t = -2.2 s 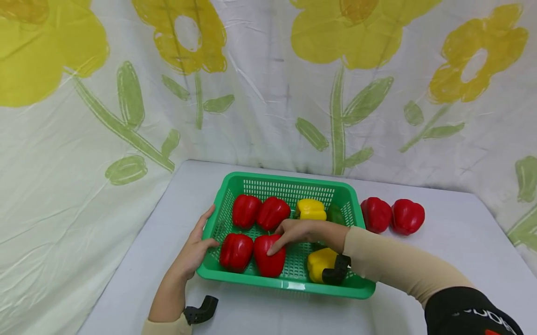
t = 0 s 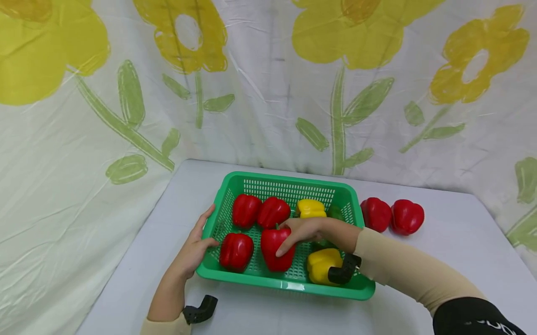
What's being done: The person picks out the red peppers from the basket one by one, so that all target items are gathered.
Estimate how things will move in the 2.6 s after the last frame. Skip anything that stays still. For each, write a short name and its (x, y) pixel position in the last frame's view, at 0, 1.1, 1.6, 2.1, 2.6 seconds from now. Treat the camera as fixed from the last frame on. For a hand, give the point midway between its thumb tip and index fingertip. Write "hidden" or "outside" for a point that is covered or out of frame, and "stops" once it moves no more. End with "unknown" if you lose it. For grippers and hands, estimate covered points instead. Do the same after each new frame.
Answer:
red bell pepper: (277, 248) (289, 245) (305, 241) (320, 241) (335, 241)
right hand: (273, 242) (288, 237) (304, 234) (319, 234) (335, 236)

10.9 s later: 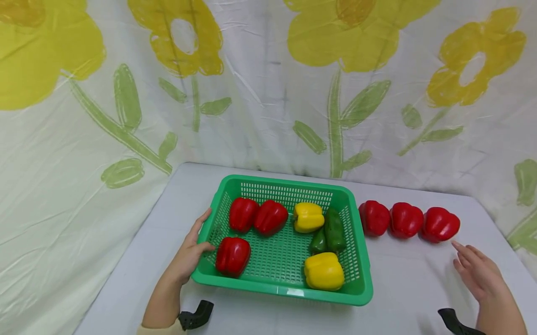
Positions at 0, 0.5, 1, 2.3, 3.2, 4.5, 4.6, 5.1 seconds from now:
right hand: (463, 242) (457, 242) (436, 236) (354, 211) (314, 217) (263, 231) (260, 232) (251, 233)

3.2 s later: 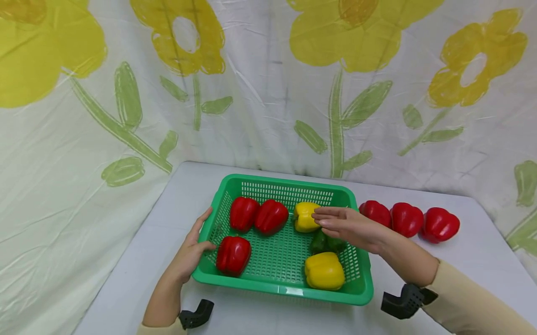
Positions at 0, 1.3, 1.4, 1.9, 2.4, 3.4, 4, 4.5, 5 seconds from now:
red bell pepper: (233, 255) (233, 255) (233, 255) (233, 255) (233, 255) (232, 258) (230, 258) (236, 253) (243, 250)
right hand: (314, 216) (264, 230) (261, 231) (252, 232) (243, 241) (234, 247) (228, 254) (232, 250) (240, 246)

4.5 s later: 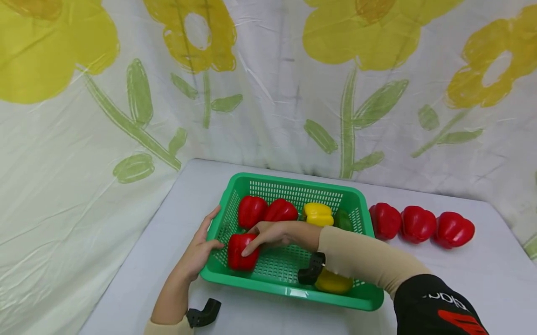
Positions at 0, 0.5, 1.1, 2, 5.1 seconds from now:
red bell pepper: (243, 252) (251, 249) (268, 243) (299, 246) hidden
right hand: (240, 249) (248, 245) (264, 239) (297, 241) unknown

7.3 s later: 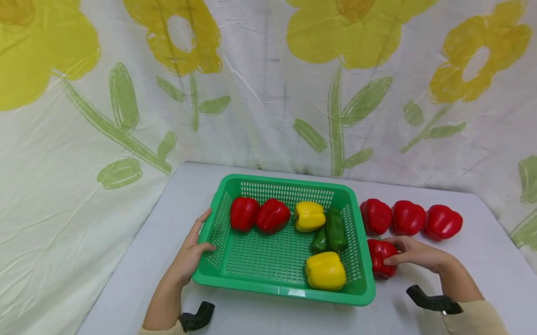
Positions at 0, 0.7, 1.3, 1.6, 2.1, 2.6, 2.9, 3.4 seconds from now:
right hand: (378, 254) (384, 249) (388, 230) (378, 220) (361, 208) (325, 209) (304, 214) (283, 219)

